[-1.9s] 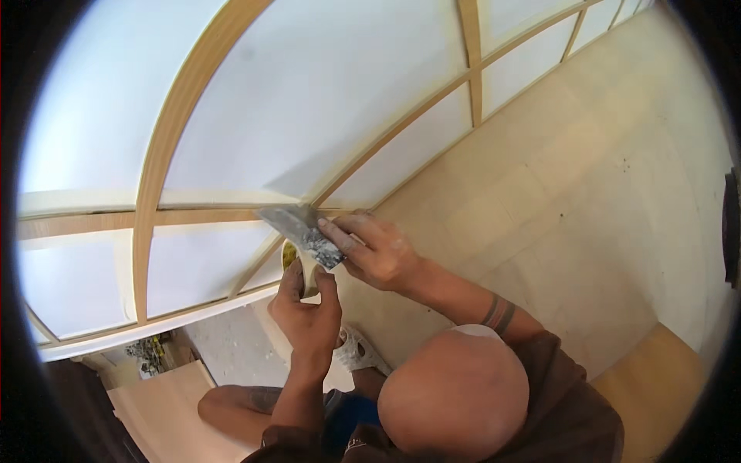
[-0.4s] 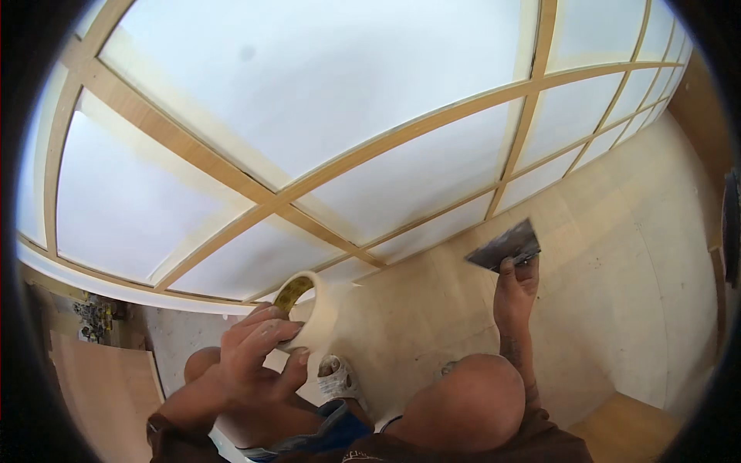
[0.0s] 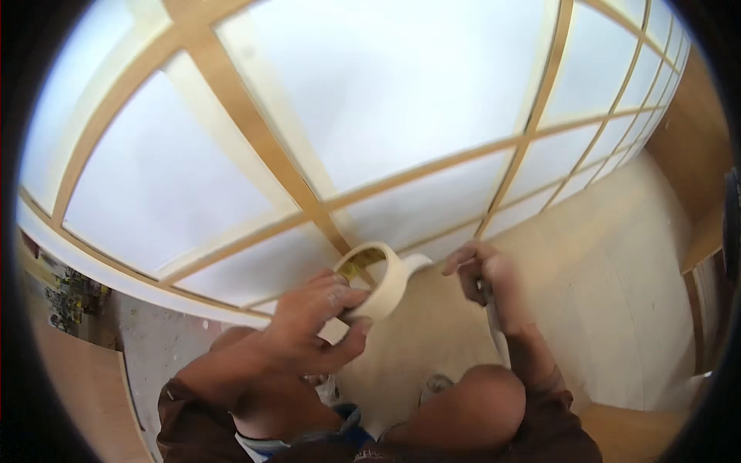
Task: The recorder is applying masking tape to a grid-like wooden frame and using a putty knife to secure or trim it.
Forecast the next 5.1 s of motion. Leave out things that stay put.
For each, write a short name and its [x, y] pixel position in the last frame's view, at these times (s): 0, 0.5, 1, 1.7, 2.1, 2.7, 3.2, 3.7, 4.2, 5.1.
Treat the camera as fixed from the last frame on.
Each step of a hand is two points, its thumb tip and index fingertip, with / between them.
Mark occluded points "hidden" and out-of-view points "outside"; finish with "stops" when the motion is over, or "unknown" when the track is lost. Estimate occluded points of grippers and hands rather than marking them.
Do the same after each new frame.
roll of masking tape: [370, 282] [359, 273] [288, 262] [314, 226] [299, 225] [305, 231] [305, 232] [303, 233] [305, 237] [310, 241]
metal putty knife: [491, 303] [440, 328] [527, 277] [511, 197] [509, 196] [524, 202] [529, 202] [544, 196] [519, 217] [527, 205]
left hand: [363, 320]/[367, 298] [358, 310]/[357, 286] [318, 294]/[289, 292] [345, 258]/[337, 252] [327, 252]/[319, 252] [335, 258]/[325, 250] [336, 258]/[326, 255] [337, 257]/[328, 254] [337, 258]/[330, 256] [343, 263]/[334, 260]
right hand: [470, 283]/[452, 263] [412, 254]/[411, 246] [523, 190]/[520, 190] [517, 133]/[520, 133] [516, 132]/[520, 133] [521, 134]/[526, 130] [519, 134]/[524, 132] [520, 132]/[531, 136] [528, 137]/[531, 171] [523, 136]/[530, 120]

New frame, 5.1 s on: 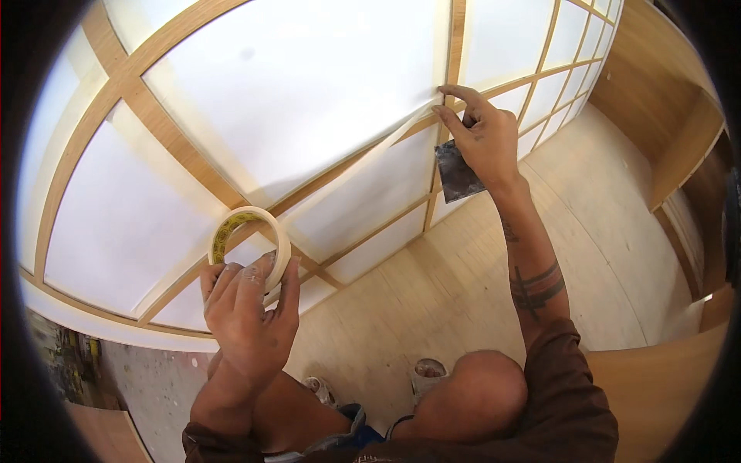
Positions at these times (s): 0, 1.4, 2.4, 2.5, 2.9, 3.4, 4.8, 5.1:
metal putty knife: [459, 171] [471, 168] [475, 167] [476, 165] [464, 180] [469, 156] [456, 310] [488, 109]
right hand: [440, 106]/[446, 90] [442, 110]/[451, 106] [440, 107]/[448, 101] [441, 104]/[454, 100] [435, 110]/[446, 109] [432, 106]/[444, 95] [450, 311]/[450, 300] [501, 115]/[493, 126]

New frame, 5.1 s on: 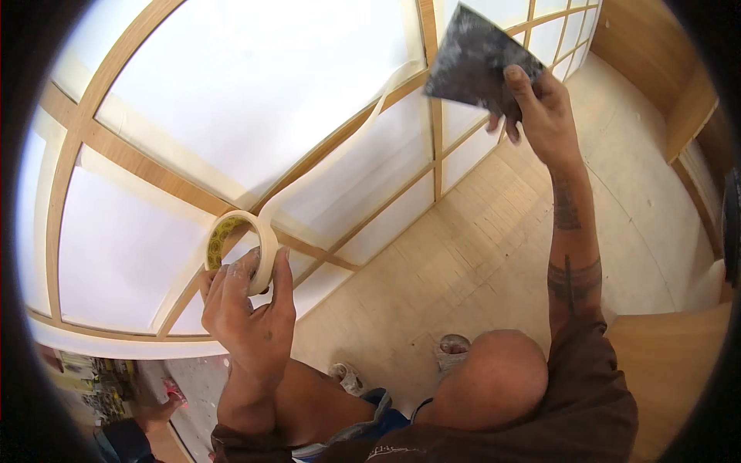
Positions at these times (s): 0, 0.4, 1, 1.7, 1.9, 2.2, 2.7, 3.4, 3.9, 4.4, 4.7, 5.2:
roll of masking tape: [241, 252] [242, 255] [243, 256] [255, 270] [277, 285] [273, 282] [280, 275] [284, 273] [314, 298] [252, 271] [247, 269] [253, 271]
metal putty knife: [480, 64] [435, 46] [457, 42] [436, 54] [430, 59] [376, 86] [335, 128] [431, 59] [432, 58] [421, 71] [418, 67] [359, 101]
left hand: [279, 252]/[261, 253] [278, 254]/[262, 254] [278, 258]/[263, 256] [289, 279]/[271, 278] [312, 299]/[295, 299] [311, 298]/[293, 296] [319, 293]/[298, 283] [324, 292]/[304, 284] [358, 318]/[345, 310] [298, 286]/[279, 277] [293, 282]/[273, 274] [296, 282]/[273, 271]
right hand: [496, 69]/[490, 82] [451, 54]/[459, 57] [468, 50]/[476, 55] [448, 69]/[453, 68] [443, 72]/[453, 72] [399, 126]/[396, 96] [371, 167]/[355, 130] [441, 75]/[442, 75] [440, 79]/[443, 76] [427, 98]/[435, 87] [424, 94]/[432, 93] [380, 139]/[377, 108]

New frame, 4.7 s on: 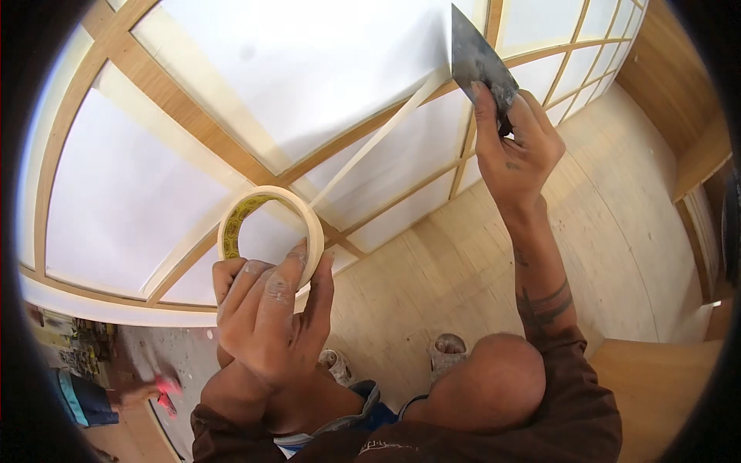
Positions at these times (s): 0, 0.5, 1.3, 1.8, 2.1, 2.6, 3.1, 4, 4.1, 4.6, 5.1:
roll of masking tape: [271, 237] [279, 240] [287, 248] [275, 240] [276, 238] [275, 236] [270, 232] [284, 239] stops
metal putty knife: [479, 64] [418, 82] [473, 61] [450, 70] [394, 83] [412, 84] [499, 52] [375, 107] [367, 110] [479, 58] [374, 96]
left hand: [319, 259]/[303, 246] [323, 259]/[305, 243] [329, 272]/[308, 256] [314, 260]/[293, 245] [314, 259]/[293, 241] [309, 254]/[289, 235] [310, 244]/[289, 229] [322, 257]/[298, 241] stops
right hand: [480, 91]/[488, 91] [430, 124]/[438, 93] [477, 88]/[482, 90] [452, 101]/[460, 82] [415, 132]/[416, 102] [431, 114]/[437, 97] [500, 77]/[504, 72] [397, 152]/[396, 115] [389, 158]/[384, 121] [478, 86]/[485, 74] [388, 141]/[385, 111]

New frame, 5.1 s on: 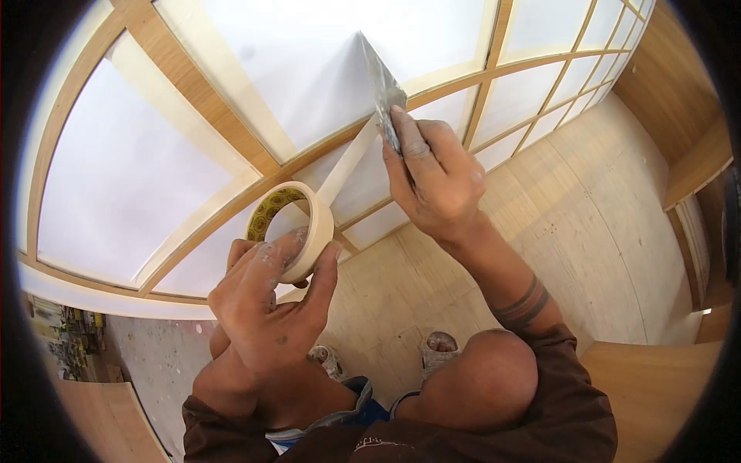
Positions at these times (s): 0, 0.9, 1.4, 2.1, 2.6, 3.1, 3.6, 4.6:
roll of masking tape: [289, 231] [288, 223] [275, 221] [267, 219] [273, 217] [273, 222] [270, 221] [261, 248]
metal putty knife: [383, 90] [333, 129] [384, 100] [362, 111] [320, 135] [411, 83] [352, 110] [321, 141]
left hand: [326, 251]/[305, 234] [321, 255]/[308, 226] [310, 248]/[296, 216] [307, 245]/[295, 213] [312, 239]/[301, 214] [310, 242]/[296, 210] [306, 247]/[294, 217] [287, 263]/[276, 254]
right hand: [394, 136]/[394, 105] [355, 186]/[347, 141] [401, 136]/[403, 113] [378, 161]/[381, 124] [331, 199]/[334, 149] [415, 125]/[421, 107] [365, 171]/[371, 123] [341, 197]/[336, 151]

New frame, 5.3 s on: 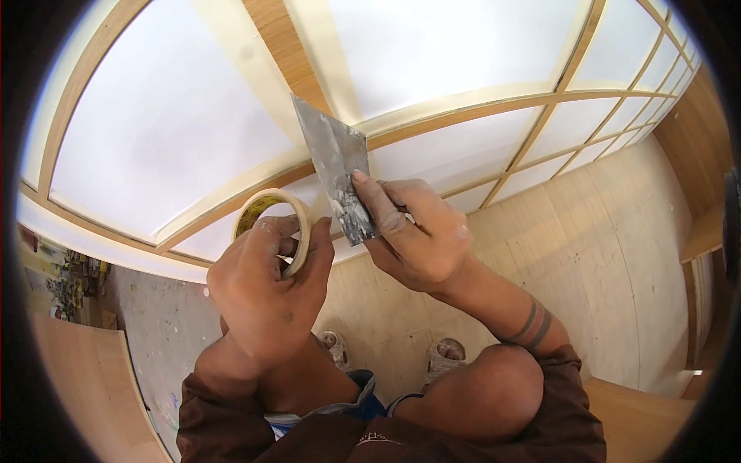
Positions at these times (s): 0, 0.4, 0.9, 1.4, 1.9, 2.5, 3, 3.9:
roll of masking tape: [273, 233] [271, 231] [253, 221] [259, 221] [257, 219] [260, 218] [260, 218] [311, 216]
metal putty knife: [337, 166] [421, 98] [406, 105] [411, 95] [432, 87] [506, 83] [414, 92] [367, 129]
left hand: [320, 229]/[298, 233] [315, 225]/[292, 232] [296, 207]/[273, 212] [301, 207]/[278, 212] [298, 207]/[276, 209] [303, 203]/[282, 207] [302, 207]/[282, 211] [329, 208]/[310, 218]
right hand: [367, 219]/[358, 169] [431, 139]/[431, 128] [423, 146]/[422, 135] [427, 132]/[425, 121] [447, 118]/[448, 117] [520, 120]/[515, 123] [426, 134]/[432, 130] [381, 167]/[395, 144]

